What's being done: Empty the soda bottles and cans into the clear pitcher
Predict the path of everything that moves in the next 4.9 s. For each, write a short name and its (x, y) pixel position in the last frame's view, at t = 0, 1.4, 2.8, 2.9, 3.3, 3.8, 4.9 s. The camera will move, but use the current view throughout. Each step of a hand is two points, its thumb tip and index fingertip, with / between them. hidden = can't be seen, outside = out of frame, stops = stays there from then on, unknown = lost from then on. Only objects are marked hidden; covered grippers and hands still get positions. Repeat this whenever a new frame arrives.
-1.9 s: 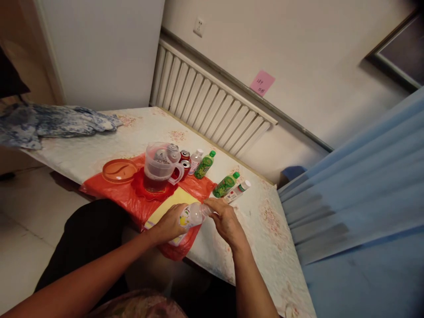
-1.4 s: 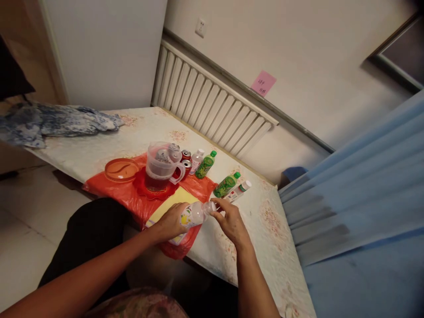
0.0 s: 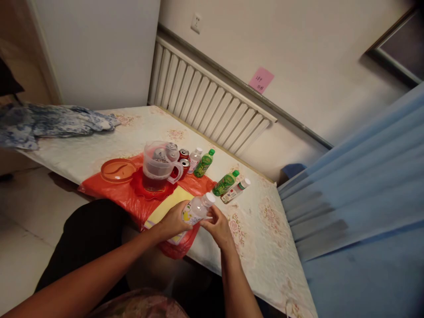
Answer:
clear bottle with yellow and white label: (196, 210) (246, 213) (242, 200) (243, 200) (242, 200) (242, 199) (236, 196)
left hand: (190, 224)/(193, 206) (187, 207)/(186, 204) (187, 207)/(186, 205) (187, 207)/(186, 205) (187, 207)/(186, 205) (186, 207)/(185, 205) (189, 204)/(191, 206)
right hand: (199, 220)/(205, 201) (241, 213)/(246, 213) (233, 207)/(238, 207) (233, 207)/(237, 207) (233, 207)/(238, 207) (233, 208)/(238, 207) (219, 221)/(217, 218)

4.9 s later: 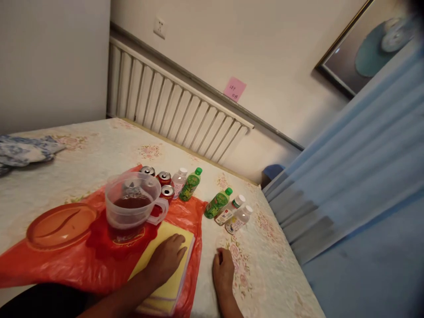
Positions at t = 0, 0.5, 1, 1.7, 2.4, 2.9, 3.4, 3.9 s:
green plastic bottle: (190, 185) (190, 185) (190, 187) (199, 226) (191, 247) (186, 259) (186, 262) (184, 265)
green bottle cap: (199, 171) (199, 171) (198, 172) (212, 206) (205, 210) hidden hidden hidden
left hand: (181, 246)/(184, 247) (180, 241)/(181, 243) (180, 241)/(182, 239) (182, 246)/(180, 217) (168, 275)/(181, 243) (159, 290)/(177, 251) (152, 298)/(175, 250) (143, 308)/(167, 263)
right hand: (219, 254)/(217, 251) (216, 234)/(214, 231) (195, 174)/(196, 164) (206, 208)/(202, 204) (197, 212)/(197, 209) (167, 237)/(170, 241) unknown

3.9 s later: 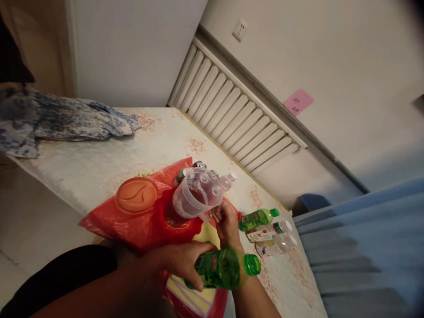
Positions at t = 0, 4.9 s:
clear plastic pitcher: (196, 194) (259, 221)
right hand: (223, 199)/(222, 215) (277, 189)/(287, 206)

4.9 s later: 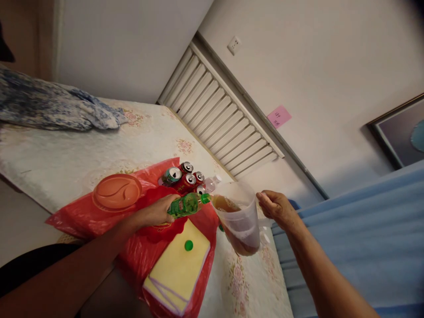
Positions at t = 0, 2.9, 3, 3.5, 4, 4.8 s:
green plastic bottle: hidden (184, 189) (182, 184) (163, 169) (159, 168) (176, 243)
green bottle cap: (189, 246) (189, 246) (189, 246) (189, 246) (189, 246) (208, 248)
clear plastic pitcher: (238, 219) hidden (221, 209) (192, 194) (187, 197) (187, 200)

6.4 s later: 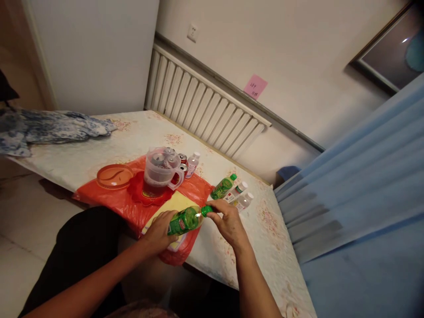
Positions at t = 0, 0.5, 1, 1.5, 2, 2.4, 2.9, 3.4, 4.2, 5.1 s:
green plastic bottle: (186, 221) (186, 219) (190, 219) (208, 210) (222, 216) (239, 222) (252, 221) (252, 220) (251, 217) (251, 214)
green bottle cap: (208, 209) (207, 209) (212, 206) (223, 196) (244, 205) (262, 211) (270, 212) (267, 210) (266, 208) (265, 205)
left hand: (175, 235)/(179, 213) (175, 235)/(179, 212) (182, 233)/(186, 212) (199, 229)/(202, 209) (206, 230)/(207, 209) (189, 210)/(188, 206) (186, 210)/(185, 208) stops
right hand: (206, 212)/(204, 206) (208, 205)/(208, 204) (211, 204)/(214, 205) (203, 223)/(207, 210) (220, 222)/(224, 215) (240, 226)/(244, 220) (252, 225)/(255, 220) (252, 224)/(255, 218) (244, 223)/(249, 220) (243, 220)/(248, 217)

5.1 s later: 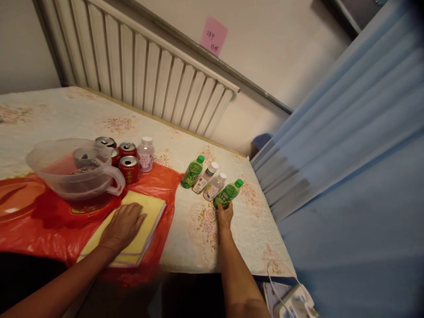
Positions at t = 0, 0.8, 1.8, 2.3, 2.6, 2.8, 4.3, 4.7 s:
right hand: (219, 203)/(225, 198) (220, 202)/(228, 197) (219, 202)/(227, 198) (219, 202)/(227, 197) (219, 202)/(227, 197) (219, 202)/(226, 197) (193, 225)/(195, 222) (161, 171)/(164, 162)

